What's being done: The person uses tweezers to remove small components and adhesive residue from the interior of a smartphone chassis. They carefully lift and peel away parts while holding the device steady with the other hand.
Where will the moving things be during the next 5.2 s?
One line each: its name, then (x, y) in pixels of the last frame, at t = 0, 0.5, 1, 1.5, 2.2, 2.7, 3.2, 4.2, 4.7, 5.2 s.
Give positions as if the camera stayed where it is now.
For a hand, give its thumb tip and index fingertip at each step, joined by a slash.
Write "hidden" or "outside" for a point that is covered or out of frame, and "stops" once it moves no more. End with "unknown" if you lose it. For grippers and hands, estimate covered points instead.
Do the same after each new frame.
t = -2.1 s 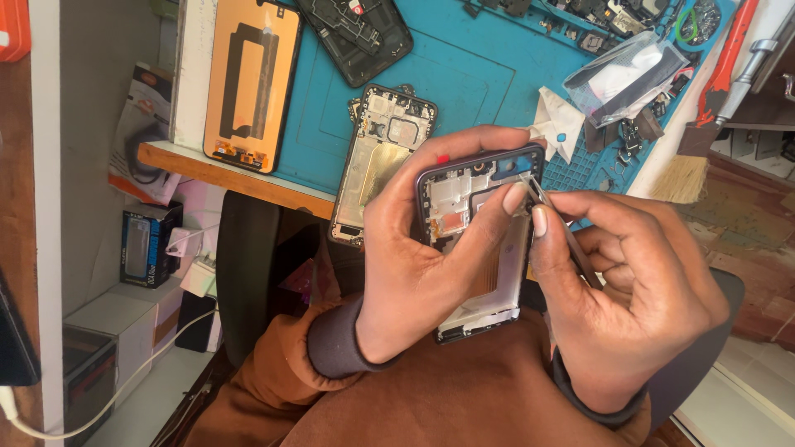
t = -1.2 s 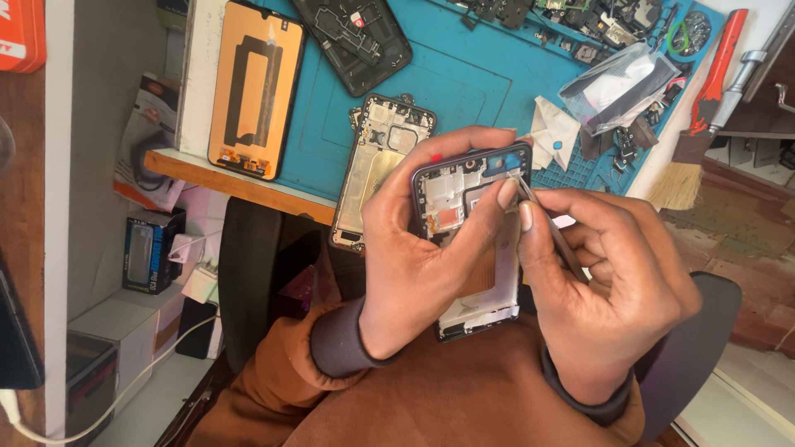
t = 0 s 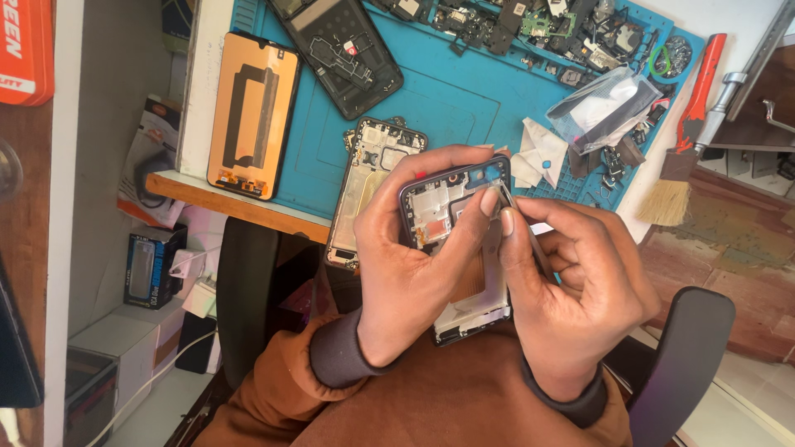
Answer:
metal tweezers: (530, 238) (530, 233) (529, 225) (535, 221) (541, 230) (560, 221) (557, 229) stops
small blue adhesive film: (483, 175) (484, 176) (483, 175) (482, 182) (484, 189) (484, 188) (484, 196) (488, 192) (483, 183) (484, 182)
left hand: (489, 198)/(478, 156) (490, 198)/(479, 167) (488, 196)/(481, 166) (487, 203)/(479, 172) (488, 207)/(481, 180) (486, 208)/(479, 175) (489, 213)/(483, 175) (493, 209)/(485, 169) (486, 205)/(480, 162) (487, 205)/(480, 162)
right hand: (512, 212)/(532, 201) (513, 203)/(531, 198) (509, 206)/(530, 185) (511, 208)/(534, 184) (518, 214)/(541, 188) (539, 196)/(551, 179) (528, 212)/(548, 191) (539, 208)/(557, 190) (531, 213)/(552, 189) (530, 209)/(553, 189)

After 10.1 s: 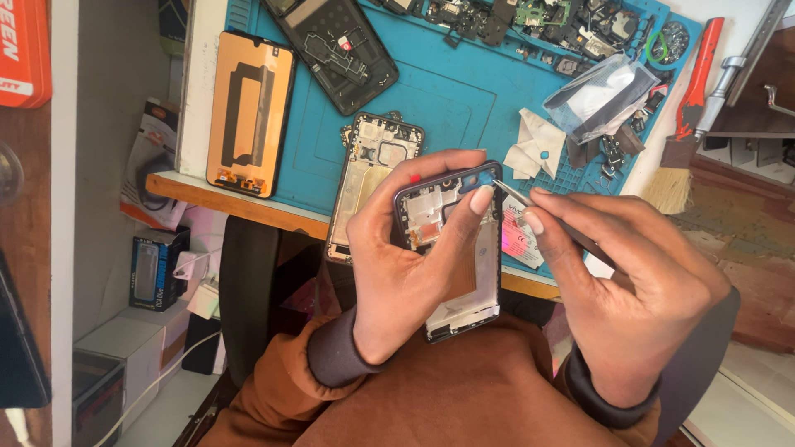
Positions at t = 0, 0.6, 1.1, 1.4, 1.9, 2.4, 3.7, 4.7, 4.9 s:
dark purple smartphone chassis: (455, 250) (455, 252) (457, 255) (460, 253) (475, 252) (485, 248) (492, 253) (505, 250) (503, 251)
metal tweezers: (554, 222) (555, 224) (565, 216) (573, 210) (590, 207) (584, 217) (573, 235) (589, 244) (588, 240)
small blue adhesive film: (477, 180) (476, 182) (483, 181) (489, 176) (510, 177) (517, 176) (519, 170) hidden hidden
left hand: (484, 195)/(475, 159) (487, 197)/(474, 158) (490, 195)/(483, 158) (497, 191)/(490, 154) (512, 193)/(511, 159) (520, 191)/(517, 157) (528, 193)/(519, 144) (524, 191)/(530, 146) (524, 192)/(528, 147)
right hand: (538, 211)/(556, 189) (532, 204)/(553, 183) (539, 206)/(558, 173) (547, 196)/(561, 169) (559, 197)/(572, 172) (558, 208)/(569, 180) (524, 245)/(534, 220) (532, 246)/(540, 219) (530, 246)/(541, 223)

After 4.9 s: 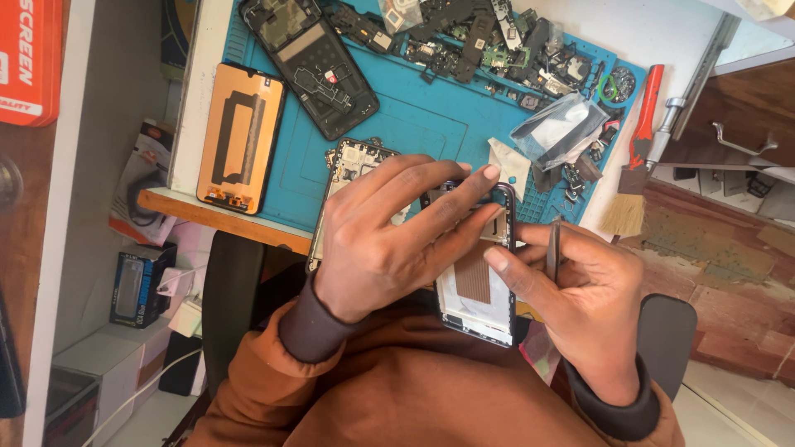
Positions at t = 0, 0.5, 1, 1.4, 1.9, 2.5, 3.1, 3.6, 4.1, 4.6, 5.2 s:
dark purple smartphone chassis: (473, 263) (468, 263) (466, 266) (468, 267) (467, 270) (468, 265) (466, 261) (466, 254) stops
metal tweezers: (554, 255) (551, 257) (550, 257) (554, 260) (556, 260) (556, 260) (550, 252) (531, 245) (533, 248) (524, 249) (524, 248)
left hand: (489, 208)/(488, 168) (476, 194)/(488, 159) (470, 189)/(470, 182) (474, 204)/(471, 184) (471, 205)/(471, 183) (479, 208)/(479, 188) (487, 210)/(480, 193) (490, 213)/(493, 199) (499, 216)/(497, 204) (493, 208)/(488, 201) (493, 211)/(487, 208)
right hand: (501, 260)/(512, 239) (499, 261)/(512, 236) (496, 261)/(508, 235) (498, 263)/(507, 238) (501, 267)/(513, 240) (502, 266)/(516, 239) (500, 258)/(518, 205) (526, 235)/(511, 264) (520, 239)/(516, 206) (513, 247)/(514, 206) (516, 248)/(513, 206)

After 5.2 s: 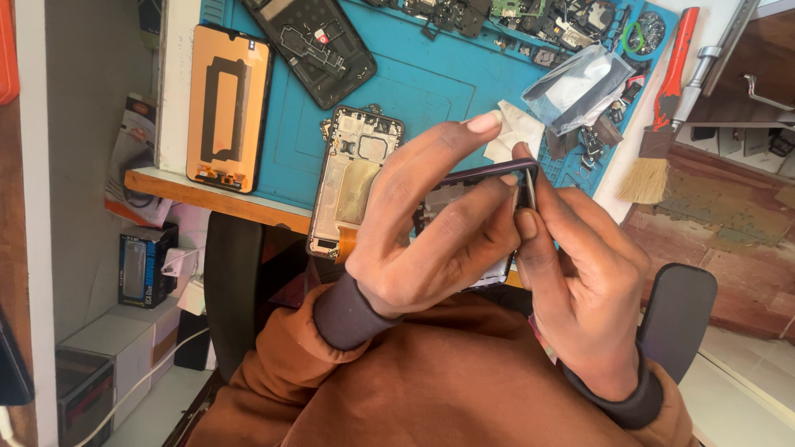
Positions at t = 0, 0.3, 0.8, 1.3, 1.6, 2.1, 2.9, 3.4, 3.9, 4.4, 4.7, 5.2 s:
dark purple smartphone chassis: (472, 225) (473, 225) (474, 225) (474, 229) (476, 230) (476, 230) (482, 227) (478, 233) (496, 240) (487, 250) (483, 254) (484, 279)
metal tweezers: (538, 221) (537, 221) (537, 219) (537, 218) (538, 214) (537, 213) (544, 208) (580, 203) (608, 217) hidden hidden hidden
small blue adhesive film: hidden hidden hidden (499, 200) (493, 186) (482, 186) (492, 228) (488, 201) (528, 209) hidden hidden hidden
left hand: (504, 182)/(497, 178) (512, 187)/(497, 177) (511, 186)/(495, 179) (492, 195)/(478, 193) (488, 196)/(471, 189) (474, 202)/(461, 192) (473, 227)/(472, 215) (466, 211)/(464, 199) (503, 228)/(501, 199) (487, 222)/(476, 163) (486, 218)/(479, 151) (489, 244)/(488, 168)
right hand: (528, 222)/(525, 175) (526, 221)/(528, 168) (528, 219)/(531, 165) (523, 217)/(531, 165) (525, 211)/(532, 164) (523, 212)/(526, 170) (530, 210)/(529, 166) (557, 205)/(567, 166) (567, 214)/(572, 208) (766, 143)/(779, 143) (753, 143)/(768, 141) (748, 139)/(764, 134)

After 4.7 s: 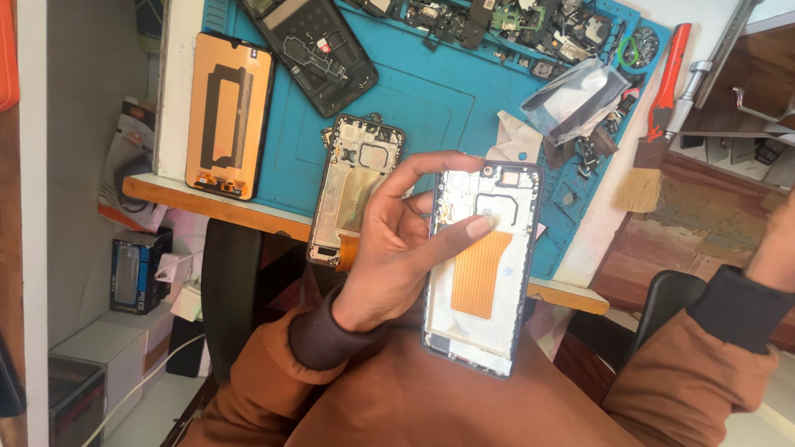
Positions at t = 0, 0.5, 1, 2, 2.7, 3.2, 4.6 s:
dark purple smartphone chassis: (479, 264) (480, 289) (457, 270) (341, 224) (305, 175) (365, 221) (412, 199)
metal tweezers: hidden hidden (774, 137) (547, 176) (523, 163) stops
small shiny phone component: hidden hidden hidden hidden (502, 220) (497, 224) (498, 252)
left hand: (483, 229)/(475, 163) (486, 255)/(484, 179) (457, 230)/(471, 169) (311, 164)/(331, 84) (260, 114)/(307, 60) (342, 172)/(409, 109) (481, 238)/(498, 232)
right hand: (740, 154)/(754, 153) (734, 151)/(750, 145) (708, 148)/(719, 135) (527, 163)/(535, 141) (515, 231)/(511, 212) (521, 231)/(505, 218) (517, 257)/(507, 234)

